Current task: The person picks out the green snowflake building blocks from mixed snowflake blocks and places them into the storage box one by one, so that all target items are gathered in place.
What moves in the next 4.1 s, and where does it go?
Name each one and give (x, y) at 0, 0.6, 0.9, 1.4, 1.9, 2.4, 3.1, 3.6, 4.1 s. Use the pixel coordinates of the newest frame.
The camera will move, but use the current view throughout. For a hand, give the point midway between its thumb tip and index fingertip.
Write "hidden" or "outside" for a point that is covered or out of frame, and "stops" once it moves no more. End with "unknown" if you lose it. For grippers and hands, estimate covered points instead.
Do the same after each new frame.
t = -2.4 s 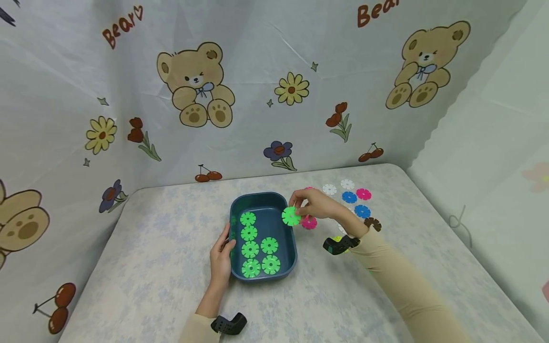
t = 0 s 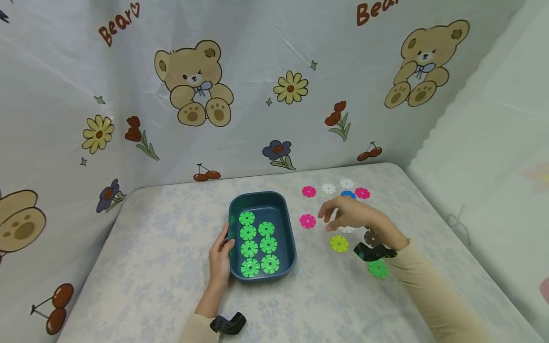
green snowflake block: (378, 269) (378, 269) (379, 267) (381, 268) (362, 241) (308, 204) (267, 205) (265, 211) (264, 214)
right hand: (327, 226) (381, 261) (383, 269) (385, 264) (367, 237) (313, 200) (271, 200) (268, 206) (268, 209)

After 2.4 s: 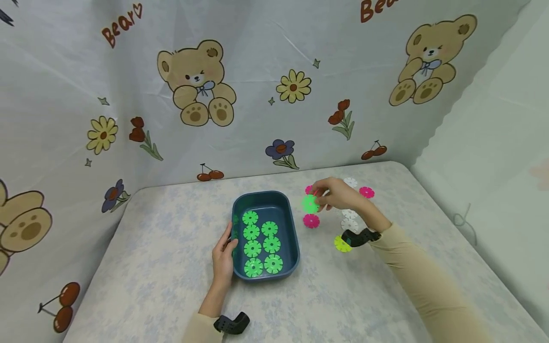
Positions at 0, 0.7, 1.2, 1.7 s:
green snowflake block: (311, 204) (270, 204) (268, 211) (267, 214)
right hand: (316, 200) (274, 200) (271, 205) (271, 209)

